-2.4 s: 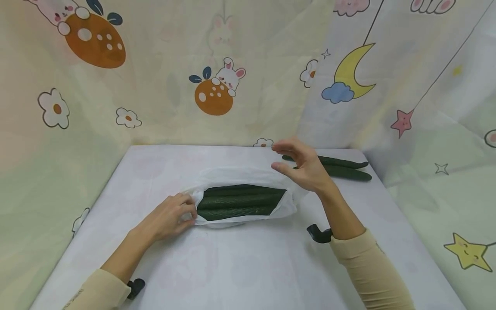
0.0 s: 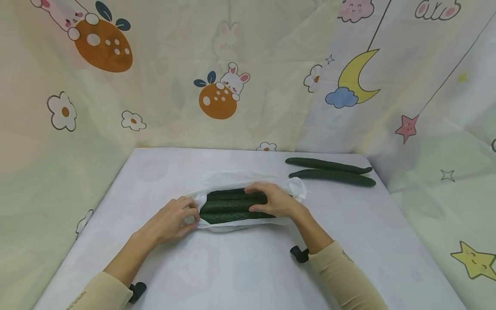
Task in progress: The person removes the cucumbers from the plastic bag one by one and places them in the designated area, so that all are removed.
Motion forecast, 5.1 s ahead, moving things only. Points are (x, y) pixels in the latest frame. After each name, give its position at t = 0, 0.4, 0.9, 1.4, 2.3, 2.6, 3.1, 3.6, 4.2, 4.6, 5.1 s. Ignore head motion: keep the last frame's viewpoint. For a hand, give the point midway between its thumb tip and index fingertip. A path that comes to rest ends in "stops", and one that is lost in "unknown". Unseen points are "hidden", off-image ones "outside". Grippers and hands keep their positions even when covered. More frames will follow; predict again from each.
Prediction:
green cucumber: (242, 206) (243, 206) (242, 206) (244, 207) (231, 209) (230, 208) (233, 199) (262, 178) (300, 168) (316, 169) (327, 181)
right hand: (249, 202) (249, 206) (252, 207) (263, 207) (252, 209) (252, 208) (262, 201) (289, 185) (320, 176) (334, 178) (344, 188)

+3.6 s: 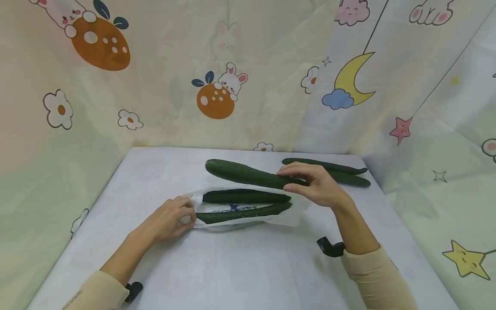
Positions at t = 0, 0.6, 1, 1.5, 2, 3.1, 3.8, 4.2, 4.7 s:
green cucumber: (260, 177) (298, 168) (312, 169) (323, 181) (328, 190) (335, 194) stops
right hand: (286, 184) (317, 176) (330, 178) (340, 188) (344, 193) (335, 183) (327, 173) (319, 171) (311, 168)

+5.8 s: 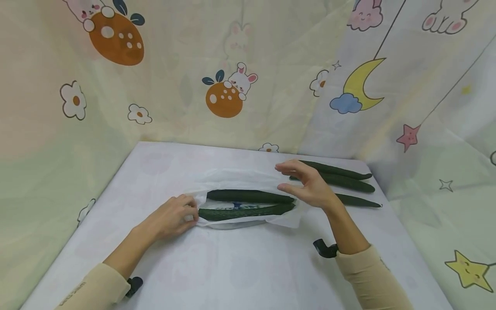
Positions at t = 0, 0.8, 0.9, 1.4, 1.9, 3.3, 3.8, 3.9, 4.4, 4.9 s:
green cucumber: (246, 213) (246, 213) (246, 213) (246, 213) (246, 213) (243, 216) (243, 211) (243, 210) (240, 210) (236, 207)
right hand: (282, 180) (253, 189) (250, 192) (246, 204) (247, 210) (247, 218) (251, 215) (251, 215) stops

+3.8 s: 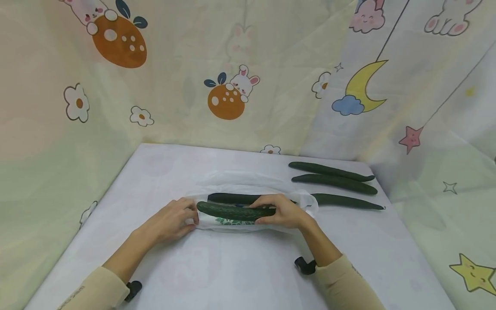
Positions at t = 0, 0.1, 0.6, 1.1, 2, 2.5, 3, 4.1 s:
green cucumber: (246, 214) (245, 213) (243, 212) (239, 210) (239, 205) (241, 203) (255, 193) (293, 143)
right hand: (254, 218) (254, 217) (252, 217) (251, 215) (254, 212) (257, 210) (271, 201) (307, 166)

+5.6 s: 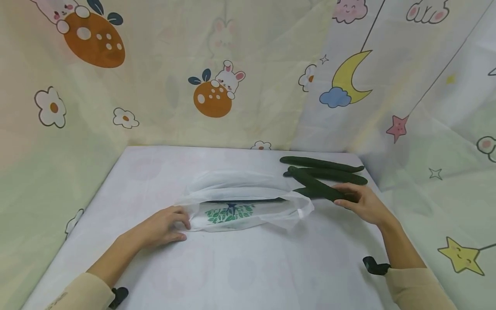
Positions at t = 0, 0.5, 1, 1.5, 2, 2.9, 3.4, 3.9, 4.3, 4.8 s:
green cucumber: (329, 191) (335, 202) (340, 207) (341, 211) (345, 213) stops
right hand: (337, 196) (344, 206) (347, 210) (346, 212) (340, 198) (310, 179) (288, 179) (259, 188) (240, 204) (229, 216)

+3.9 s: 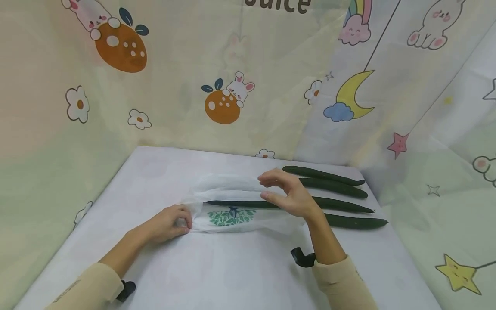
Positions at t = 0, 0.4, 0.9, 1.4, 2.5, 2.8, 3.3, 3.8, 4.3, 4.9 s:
right hand: (263, 190) (244, 204) (233, 215) (240, 213) (248, 204) (246, 203) (246, 209) (249, 212) (252, 214) (245, 212)

